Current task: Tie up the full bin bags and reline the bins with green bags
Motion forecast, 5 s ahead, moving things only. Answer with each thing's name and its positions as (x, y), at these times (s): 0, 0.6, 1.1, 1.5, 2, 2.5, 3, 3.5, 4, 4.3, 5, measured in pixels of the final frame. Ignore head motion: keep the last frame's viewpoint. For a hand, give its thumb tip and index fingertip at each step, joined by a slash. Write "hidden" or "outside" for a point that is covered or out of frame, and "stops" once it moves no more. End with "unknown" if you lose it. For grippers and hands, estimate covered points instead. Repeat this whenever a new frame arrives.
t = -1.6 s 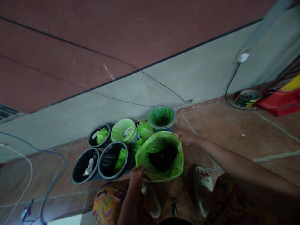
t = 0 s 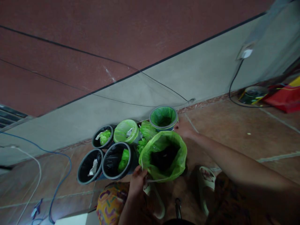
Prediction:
green drawstring bag with dark rubbish: (164, 156) (163, 155) (163, 157) (166, 156) (166, 159) (167, 159) (163, 164) (163, 162) (164, 158) (161, 156) (159, 155)
left hand: (149, 170)/(148, 168) (147, 159)/(143, 154) (145, 171)/(142, 165) (155, 172)/(156, 171) (152, 169)/(152, 171) (155, 171)/(156, 171) (147, 167)/(146, 166) (152, 140)/(152, 136) (161, 147)/(163, 152) (159, 142)/(160, 142) (163, 141)/(164, 148)
right hand: (174, 130)/(174, 132) (165, 119)/(164, 120) (163, 131)/(160, 131) (161, 182)/(157, 175) (159, 164)/(163, 170) (159, 168)/(158, 169) (154, 154)/(155, 155) (150, 151)/(151, 150) (150, 136)/(154, 139) (148, 140)/(146, 139) (158, 127)/(158, 129)

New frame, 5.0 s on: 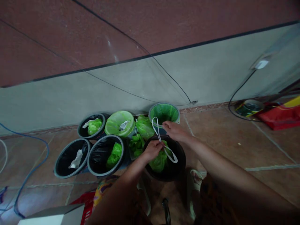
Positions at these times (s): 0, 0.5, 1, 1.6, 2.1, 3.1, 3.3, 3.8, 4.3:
left hand: (165, 143)/(165, 150) (161, 148)/(163, 150) (160, 147)/(160, 147) (158, 143)/(160, 146) (159, 143)/(159, 144) (158, 140)/(157, 145) (164, 149)/(161, 149) (158, 143)/(159, 145) (157, 147)/(157, 147)

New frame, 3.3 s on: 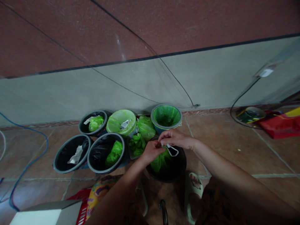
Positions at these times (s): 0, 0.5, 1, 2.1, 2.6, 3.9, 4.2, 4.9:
green drawstring bag with dark rubbish: (161, 160) (160, 160) (160, 159) (160, 159) (159, 160) (161, 160) (161, 159) (152, 151)
left hand: (166, 149)/(163, 150) (160, 143)/(161, 145) (159, 147)/(159, 147) (159, 145)/(160, 145) (159, 145)/(158, 147) unknown
right hand: (161, 144)/(159, 144) (161, 147)/(157, 148) (163, 148)/(164, 150) (163, 142)/(163, 145) (163, 143)/(163, 147) (164, 157)/(163, 158) (169, 153)/(163, 147) (155, 123)/(153, 127)

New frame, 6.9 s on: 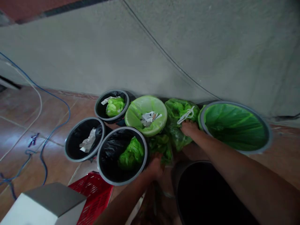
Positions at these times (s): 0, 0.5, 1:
folded spare green bag: (160, 145) (161, 148) (162, 152)

